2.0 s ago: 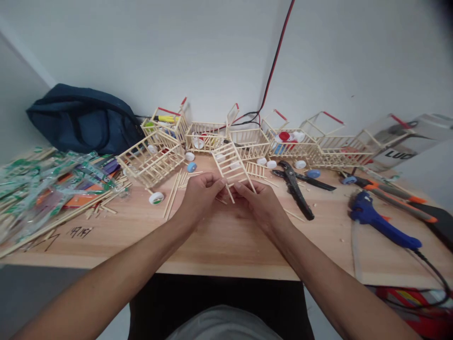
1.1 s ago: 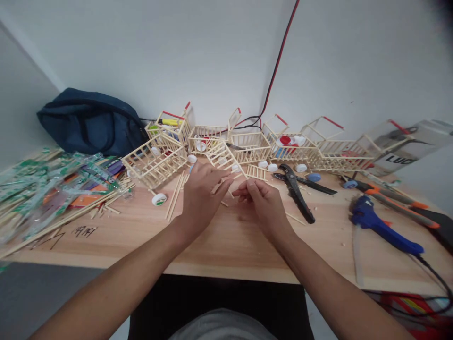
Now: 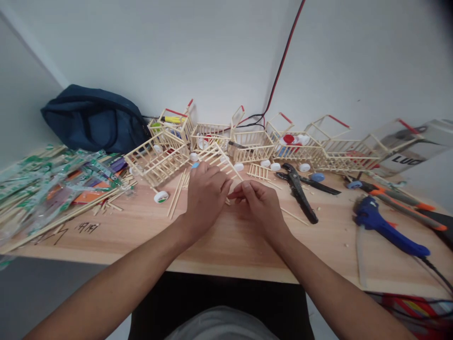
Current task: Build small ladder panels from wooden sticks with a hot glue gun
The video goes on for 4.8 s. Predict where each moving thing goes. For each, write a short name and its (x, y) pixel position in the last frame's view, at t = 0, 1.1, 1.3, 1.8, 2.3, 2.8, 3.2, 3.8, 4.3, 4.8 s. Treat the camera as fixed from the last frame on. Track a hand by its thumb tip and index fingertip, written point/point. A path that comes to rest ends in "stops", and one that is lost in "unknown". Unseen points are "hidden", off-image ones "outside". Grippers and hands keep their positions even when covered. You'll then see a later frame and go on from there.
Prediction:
wooden stick ladder panel: (222, 166) (222, 167) (228, 164) (239, 154) (229, 147) (225, 141) (233, 150) (222, 143) (226, 146) (231, 148)
short wooden stick: (227, 203) (227, 203) (227, 203) (227, 203) (227, 203) (222, 205) (237, 174) (222, 209) stops
left hand: (229, 179)/(227, 191) (231, 178)/(230, 187) (227, 172)/(231, 170) (244, 190)/(238, 188) (228, 173)/(223, 178) (220, 169)/(217, 175) (225, 176)/(222, 183) (216, 169)/(215, 174) (219, 172)/(218, 179) (224, 175)/(223, 181)
right hand: (242, 181)/(235, 193) (242, 181)/(235, 194) (249, 178)/(241, 189) (259, 173)/(249, 182) (261, 173)/(252, 177) (229, 206)/(229, 208) (246, 178)/(246, 180) (228, 205)/(230, 210) (274, 190)/(271, 192) (242, 177)/(241, 181)

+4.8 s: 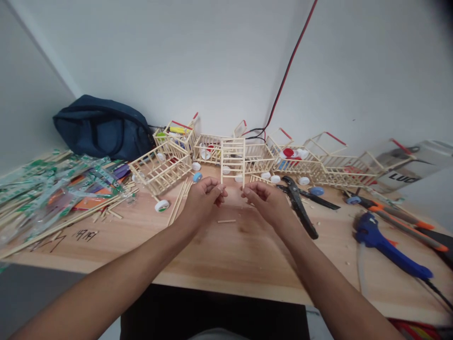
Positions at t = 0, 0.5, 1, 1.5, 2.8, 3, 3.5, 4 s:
wooden stick ladder panel: (233, 161) (235, 164) (236, 165) (236, 166) (245, 159) stops
left hand: (226, 186)/(225, 192) (229, 189)/(227, 195) (230, 190)/(227, 195) (230, 191)/(226, 194) (224, 183)/(218, 193) (223, 180)/(217, 199) (220, 178)/(213, 186) (218, 171)/(208, 191)
right hand: (243, 189)/(242, 193) (245, 190)/(245, 197) (246, 191)/(244, 198) (244, 193)/(244, 199) (252, 188)/(251, 195) stops

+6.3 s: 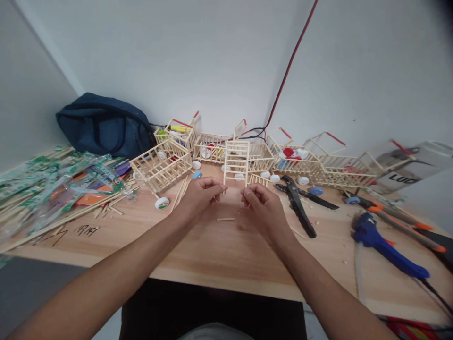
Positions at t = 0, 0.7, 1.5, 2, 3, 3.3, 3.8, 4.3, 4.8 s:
wooden stick ladder panel: (236, 162) (236, 163) (241, 175) (245, 181) stops
left hand: (230, 187)/(225, 191) (229, 190)/(224, 193) (230, 195)/(225, 199) (232, 200)/(229, 205) (230, 198)/(228, 202) stops
right hand: (244, 190)/(243, 196) (245, 190)/(244, 196) (277, 179)/(273, 168) (268, 181)/(260, 167) (263, 185)/(252, 179) (260, 187)/(249, 184) (257, 189)/(246, 186) (257, 189)/(246, 182) (257, 189)/(248, 177)

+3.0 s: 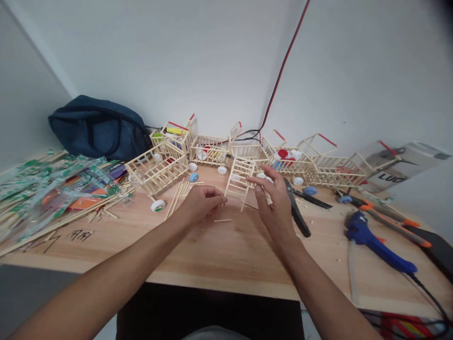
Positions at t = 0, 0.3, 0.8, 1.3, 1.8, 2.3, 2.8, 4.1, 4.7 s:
wooden stick ladder panel: (240, 181) (240, 181) (239, 180) (239, 181) (240, 181) (239, 181) (240, 183) (239, 178) (219, 154)
left hand: (227, 200)/(224, 204) (227, 198)/(223, 202) (227, 198)/(223, 202) (228, 198)/(223, 202) (227, 198)/(223, 202) (228, 198)/(223, 203) (227, 202)/(224, 205) (228, 197)/(223, 202) (216, 178)/(212, 184)
right hand: (258, 186)/(247, 180) (256, 188)/(245, 185) (253, 190)/(242, 188) (252, 190)/(242, 183) (252, 190)/(244, 179) (253, 188)/(247, 176) (255, 187)/(253, 171) (251, 190)/(243, 188) (219, 222)/(218, 223)

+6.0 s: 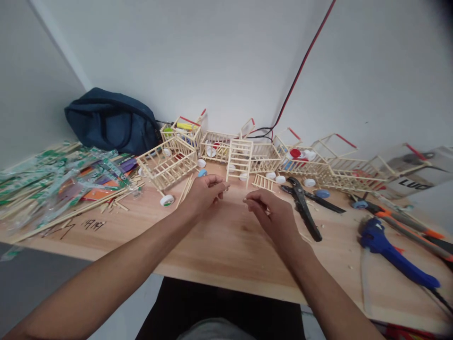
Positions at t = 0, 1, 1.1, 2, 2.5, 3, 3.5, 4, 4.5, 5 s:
wooden stick ladder panel: (239, 161) (240, 158) (236, 155) (245, 166) (258, 173) (260, 171) stops
short wooden stick: (247, 201) (229, 220) (228, 219) (235, 207) (231, 211) stops
left hand: (231, 184)/(227, 189) (232, 182)/(227, 186) (229, 180)/(224, 184) (232, 187)/(229, 191) (233, 177)/(234, 183) (240, 167)/(239, 174) (239, 165)/(240, 171) (242, 161)/(242, 167) stops
right hand: (247, 200)/(246, 204) (229, 221)/(232, 223) (230, 220)/(230, 223) (239, 209)/(234, 209) (236, 212)/(229, 212) stops

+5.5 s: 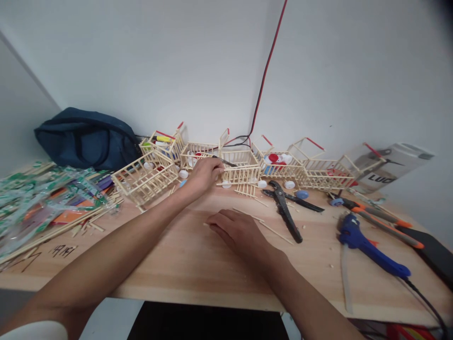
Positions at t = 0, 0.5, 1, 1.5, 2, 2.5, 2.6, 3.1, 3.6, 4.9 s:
wooden stick ladder panel: (241, 176) (242, 176) (239, 180) (228, 177) (231, 185) (229, 185) (229, 186) (224, 184) (207, 171) (213, 209)
short wooden stick: (207, 224) (207, 224) (207, 227) (230, 204) (227, 203) (225, 205) (225, 205) (231, 203) (215, 224) (257, 224)
left hand: (221, 171)/(223, 177) (220, 170)/(223, 177) (218, 178)/(218, 183) (214, 195)/(209, 198) (223, 209)/(219, 212) (224, 209)/(219, 214) (223, 210)/(220, 215) (221, 209)/(217, 212) (203, 196)/(200, 200) (210, 230)/(203, 230)
right hand: (212, 224)/(207, 226) (213, 225)/(208, 227) (212, 228)/(208, 230) (230, 206)/(227, 206) (227, 206)/(227, 208) (226, 206)/(225, 208) (227, 207)/(225, 209) (232, 203)/(231, 204) (215, 223)/(215, 226) (269, 228)/(270, 232)

